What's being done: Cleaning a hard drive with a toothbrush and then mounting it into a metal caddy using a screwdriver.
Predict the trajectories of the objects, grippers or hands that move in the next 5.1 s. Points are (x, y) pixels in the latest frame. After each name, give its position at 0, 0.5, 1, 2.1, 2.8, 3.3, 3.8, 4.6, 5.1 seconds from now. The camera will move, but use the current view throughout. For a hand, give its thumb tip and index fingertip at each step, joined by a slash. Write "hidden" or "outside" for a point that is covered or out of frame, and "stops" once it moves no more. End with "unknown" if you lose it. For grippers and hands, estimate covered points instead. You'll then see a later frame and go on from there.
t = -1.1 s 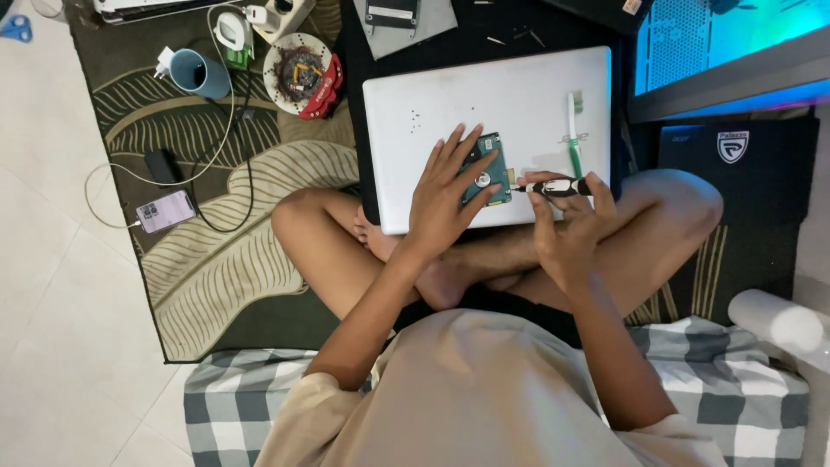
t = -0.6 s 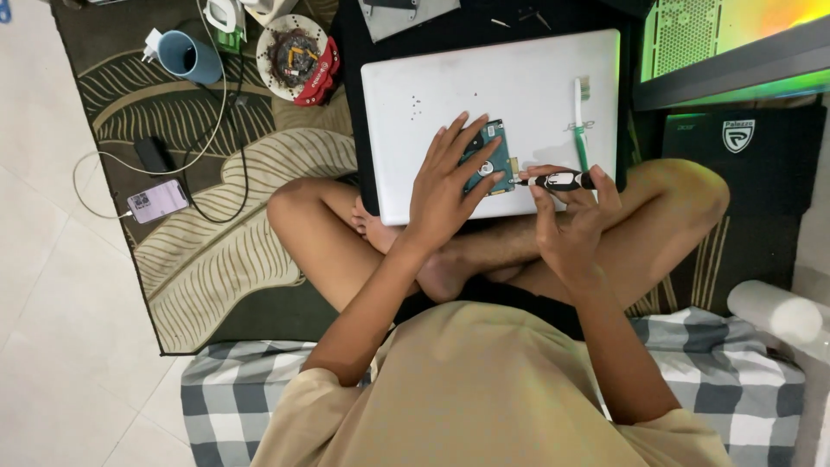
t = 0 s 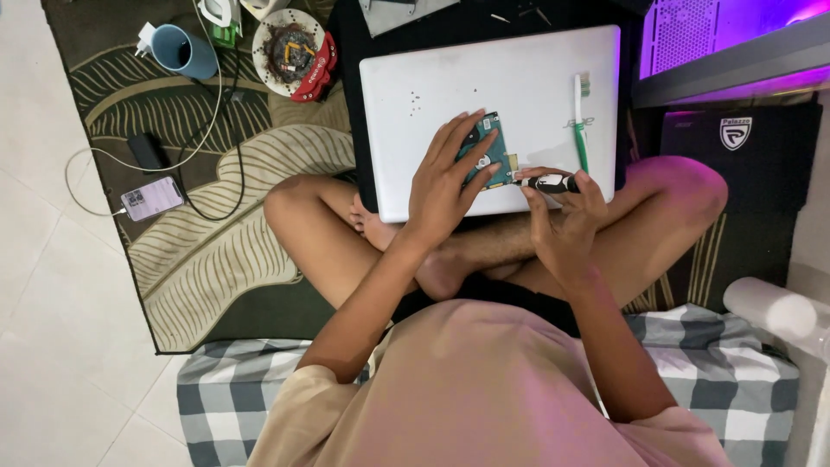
black and white screwdriver: (552, 184) (547, 184) (538, 182) (532, 186) (529, 184) (531, 180) (535, 181) (536, 187) (536, 190)
right hand: (542, 199)/(592, 176) (527, 186)/(575, 162) (514, 187)/(557, 162) (513, 193)/(545, 171) (511, 193)/(543, 167) (521, 190)/(548, 160) (513, 194)/(548, 163) (523, 194)/(545, 177) (526, 191)/(556, 174)

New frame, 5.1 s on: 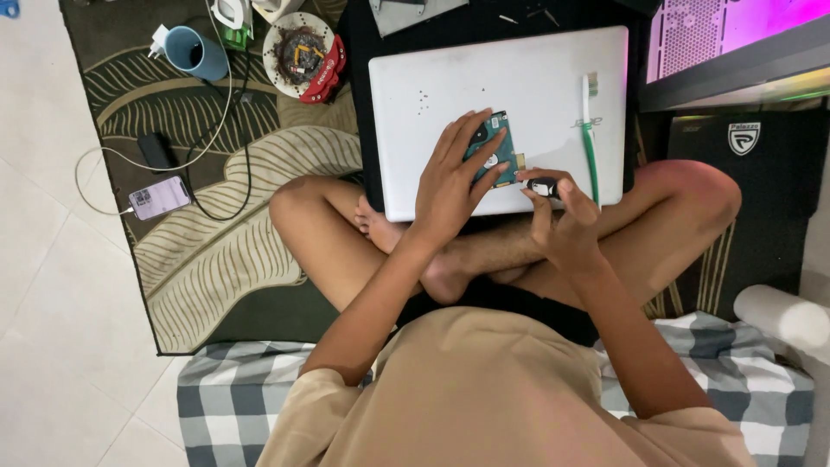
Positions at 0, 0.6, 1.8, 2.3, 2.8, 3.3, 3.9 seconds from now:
black and white screwdriver: (543, 187) (587, 213) (612, 211) (610, 234) (629, 239) (641, 287) (632, 302)
left hand: (505, 164)/(505, 131) (425, 125)/(410, 105) (459, 165)/(464, 180) (497, 201)/(517, 201) (506, 219)/(484, 209) (504, 251)/(472, 208) (507, 252)/(477, 204)
right hand: (533, 189)/(565, 169) (565, 218)/(639, 204) (576, 211)/(682, 197) (577, 224)/(700, 243) (742, 256)/(650, 251) (678, 302)/(569, 242) (563, 281)/(545, 250)

